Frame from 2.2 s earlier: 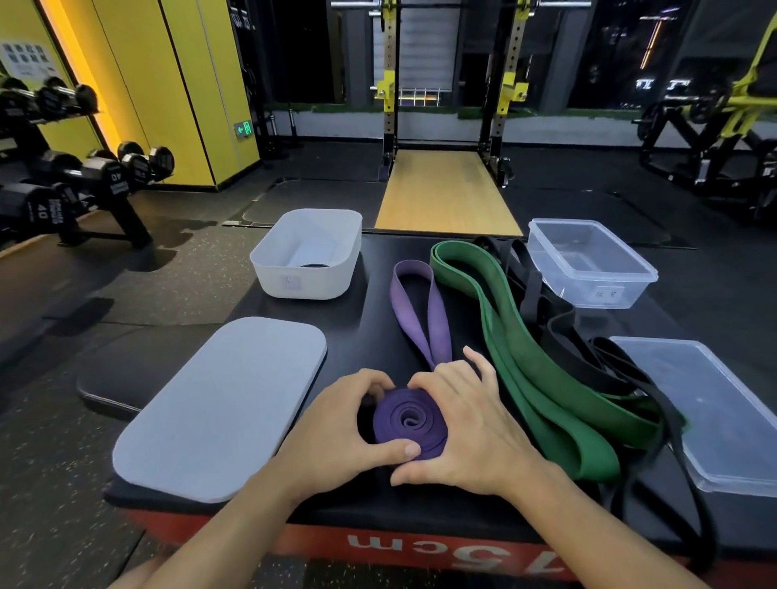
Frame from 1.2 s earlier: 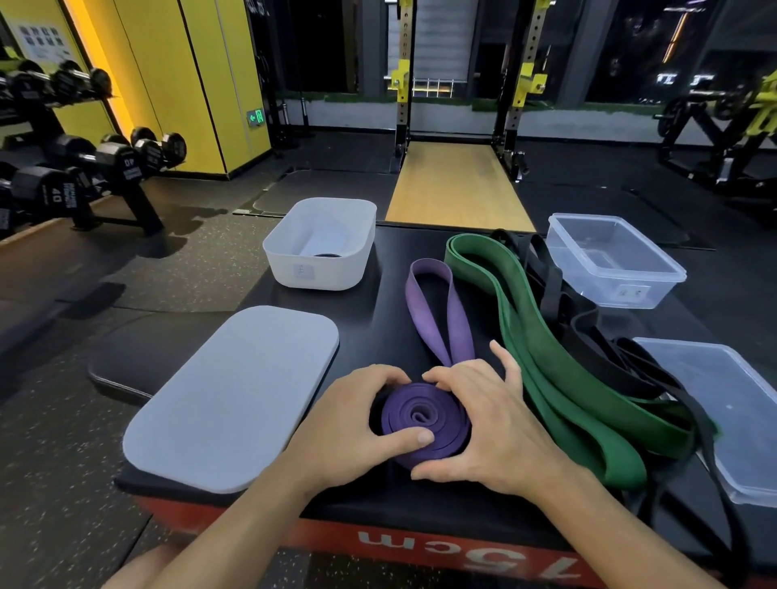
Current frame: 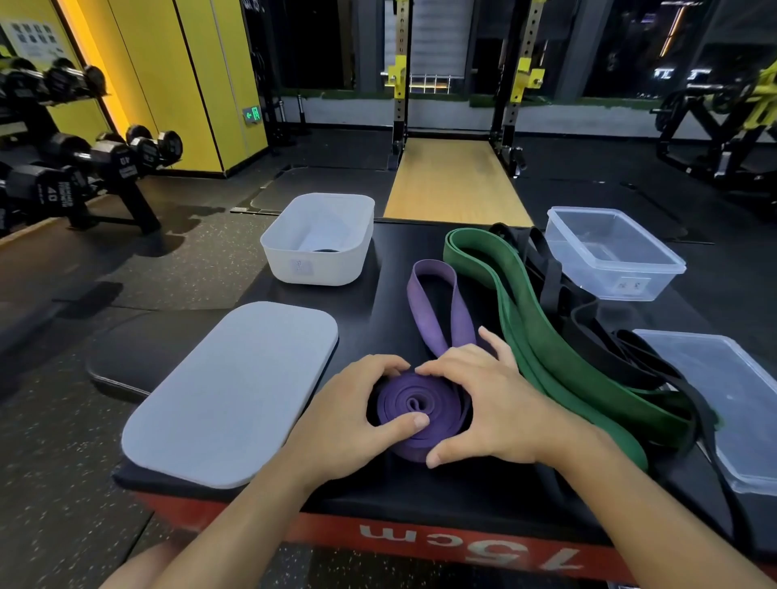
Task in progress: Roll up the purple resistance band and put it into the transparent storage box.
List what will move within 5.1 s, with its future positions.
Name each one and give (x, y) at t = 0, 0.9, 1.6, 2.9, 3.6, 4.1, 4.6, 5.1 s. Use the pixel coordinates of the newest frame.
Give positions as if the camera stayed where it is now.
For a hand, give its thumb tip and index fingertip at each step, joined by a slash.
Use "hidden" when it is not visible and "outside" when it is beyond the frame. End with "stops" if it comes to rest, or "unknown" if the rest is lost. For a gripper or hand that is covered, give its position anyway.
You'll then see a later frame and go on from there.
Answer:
purple resistance band: (418, 409) (407, 402) (407, 401) (410, 395) stops
left hand: (425, 416)/(410, 367) (422, 419)/(396, 358) (418, 409)/(397, 359) (412, 406)/(396, 346) (412, 403)/(405, 362) stops
right hand: (423, 462)/(412, 369) (413, 448)/(406, 339) (404, 451)/(411, 372) (418, 442)/(408, 346) (382, 436)/(434, 378) (459, 404)/(450, 397) (459, 401)/(424, 354) (454, 401)/(432, 354)

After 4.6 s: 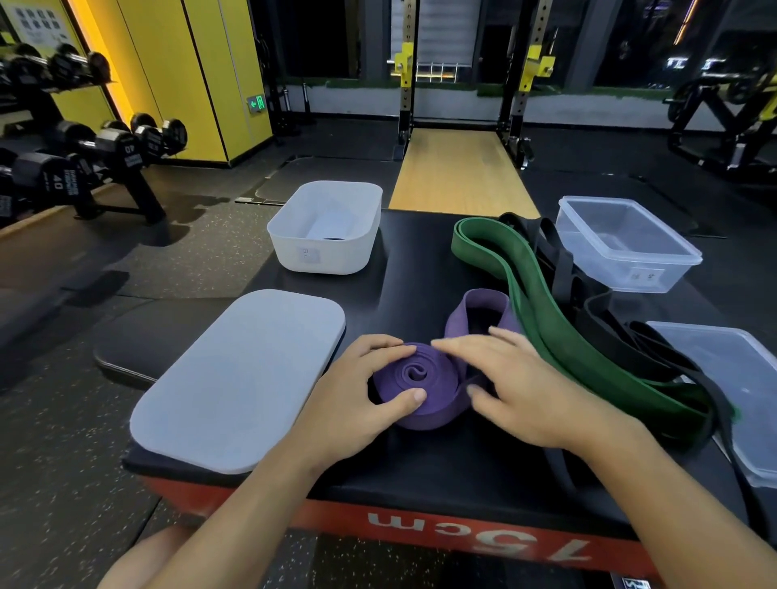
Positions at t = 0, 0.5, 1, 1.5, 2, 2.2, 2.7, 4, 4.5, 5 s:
left hand: (420, 393)/(416, 349) (419, 395)/(416, 351) (417, 388)/(404, 326) (413, 383)/(405, 350) (414, 385)/(413, 356) stops
right hand: (468, 391)/(433, 343) (463, 390)/(442, 343) (441, 415)/(406, 334) (421, 422)/(420, 348) (388, 399)/(444, 376) (423, 425)/(435, 356) (492, 406)/(480, 396) (510, 333)/(511, 317) (517, 337)/(518, 348) (487, 330)/(491, 314)

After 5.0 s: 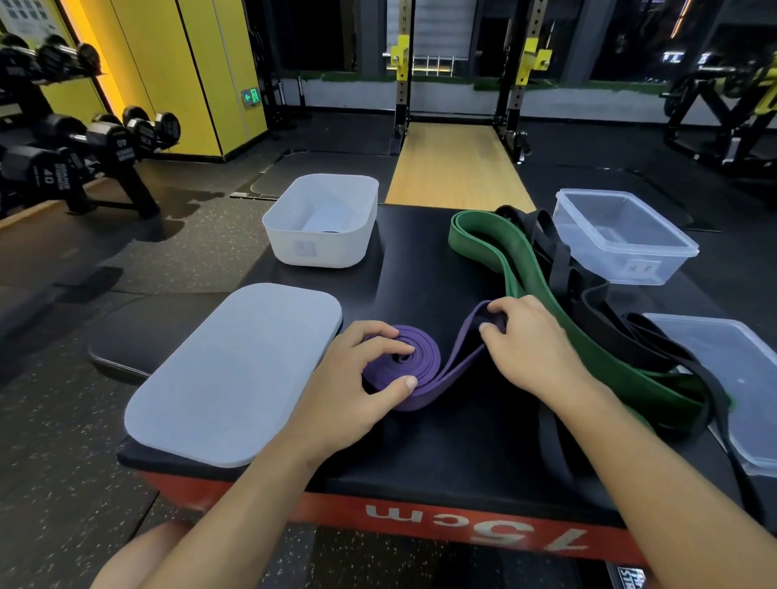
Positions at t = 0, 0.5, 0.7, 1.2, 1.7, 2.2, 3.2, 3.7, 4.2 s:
purple resistance band: (413, 363) (410, 363) (410, 362) (410, 364) (411, 364) (410, 363) (421, 379) (422, 379) (431, 380)
left hand: (411, 380)/(412, 351) (409, 376)/(411, 351) (409, 378)/(412, 350) (422, 400)/(414, 350) (421, 405)/(414, 351) (420, 407)/(409, 331) (398, 402)/(403, 316) (400, 403)/(408, 348) (410, 421)/(413, 346)
right hand: (485, 322)/(488, 307) (445, 333)/(451, 292) (441, 329)/(440, 288) (423, 322)/(428, 312) (434, 331)/(434, 327) (427, 422)/(426, 322) (422, 441)/(413, 346) (421, 439)/(416, 332) (440, 438)/(427, 326)

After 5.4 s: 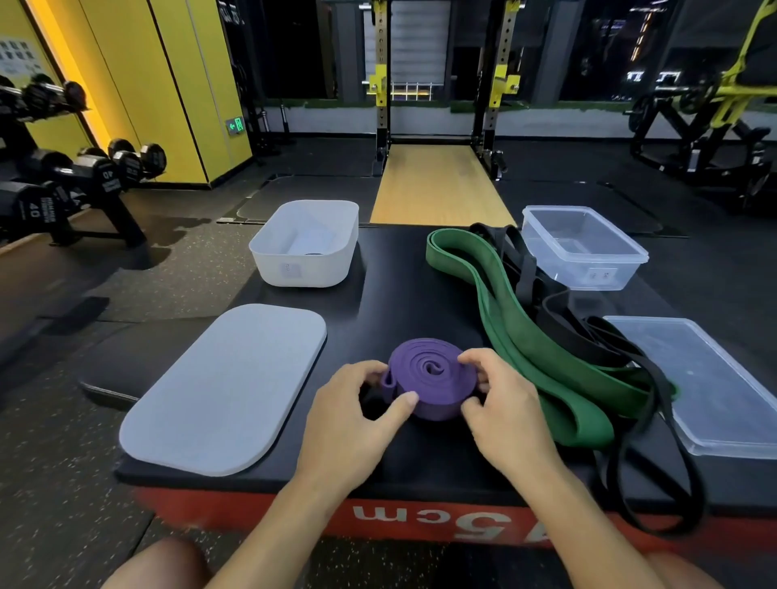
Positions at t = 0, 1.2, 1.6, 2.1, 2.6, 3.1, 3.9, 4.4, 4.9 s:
purple resistance band: (431, 375) (441, 367) (522, 268) (639, 192) (600, 196) (585, 228) (592, 235) (597, 234) (604, 237)
left hand: (415, 398)/(398, 370) (415, 403)/(412, 375) (457, 335)/(442, 283) (563, 260)/(564, 243) (563, 242)/(542, 228) (562, 247)/(550, 237) stops
right hand: (476, 407)/(456, 363) (416, 417)/(433, 350) (474, 342)/(489, 282) (587, 256)/(602, 222) (573, 247)/(582, 223) (572, 279)/(559, 247) (584, 283)/(556, 248) (568, 279)/(549, 249) (566, 260)/(556, 257)

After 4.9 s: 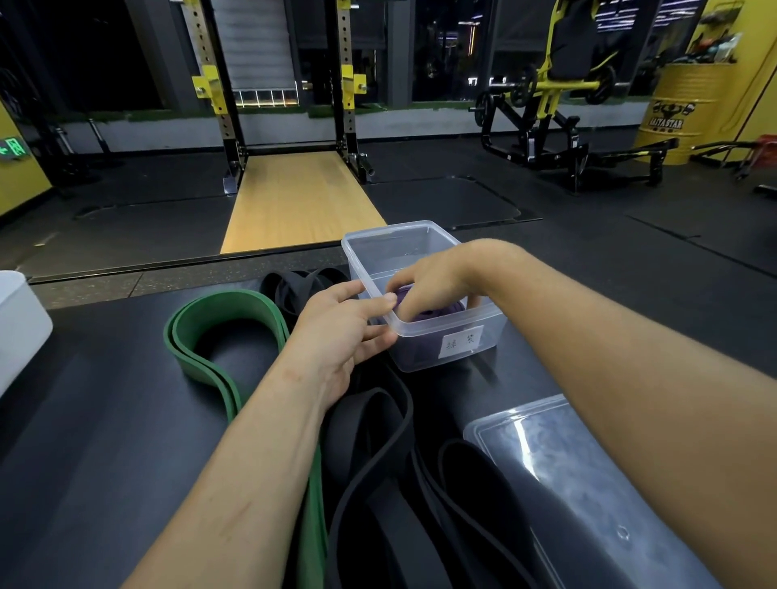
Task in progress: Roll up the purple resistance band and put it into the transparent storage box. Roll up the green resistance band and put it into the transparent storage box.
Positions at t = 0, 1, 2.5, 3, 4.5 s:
purple resistance band: (427, 313) (424, 336) (417, 323) stops
green resistance band: (233, 401) (233, 401) (233, 401) (233, 401) (105, 522)
black resistance bands: (376, 452) (376, 452) (376, 452) (402, 464) (315, 457)
left hand: (396, 297)/(380, 279) (398, 297)/(384, 284) (328, 314)/(353, 287) (340, 409)/(344, 379) (28, 563)/(47, 454)
right hand: (403, 319)/(393, 309) (396, 319)/(421, 320) (398, 271)/(381, 281) (348, 370)/(337, 370) outside/(339, 516)

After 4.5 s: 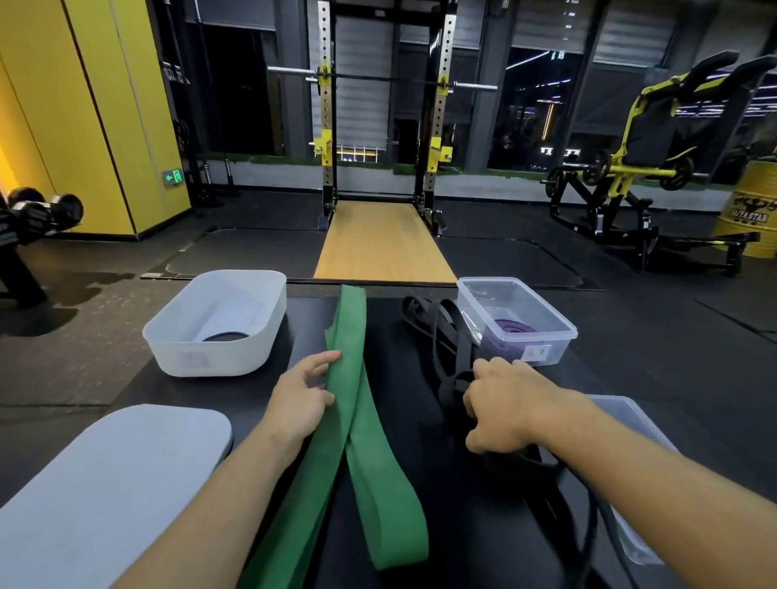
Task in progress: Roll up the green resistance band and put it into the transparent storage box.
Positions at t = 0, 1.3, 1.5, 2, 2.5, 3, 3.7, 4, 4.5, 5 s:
green resistance band: (346, 401) (339, 420) (364, 416) (341, 345) (338, 360) (336, 356) (330, 386) (329, 403) (326, 410) (325, 419)
black resistance bands: (464, 383) (502, 399) stops
left hand: (325, 405)/(342, 356) (346, 350)/(342, 334) (332, 365)/(352, 359) (346, 421)/(357, 409) (343, 420)/(354, 414) (347, 427)/(354, 414) (320, 467)/(341, 449) (319, 506)/(332, 493) (313, 555)/(330, 556) (318, 571)/(331, 565)
right hand: (468, 438)/(472, 414) (333, 405)/(338, 392) (363, 375)/(353, 358) (436, 284)/(424, 277) (409, 365)/(409, 360) (371, 410)/(374, 392) (342, 481)/(333, 460) (337, 505)/(332, 486) (332, 555)/(331, 504) outside

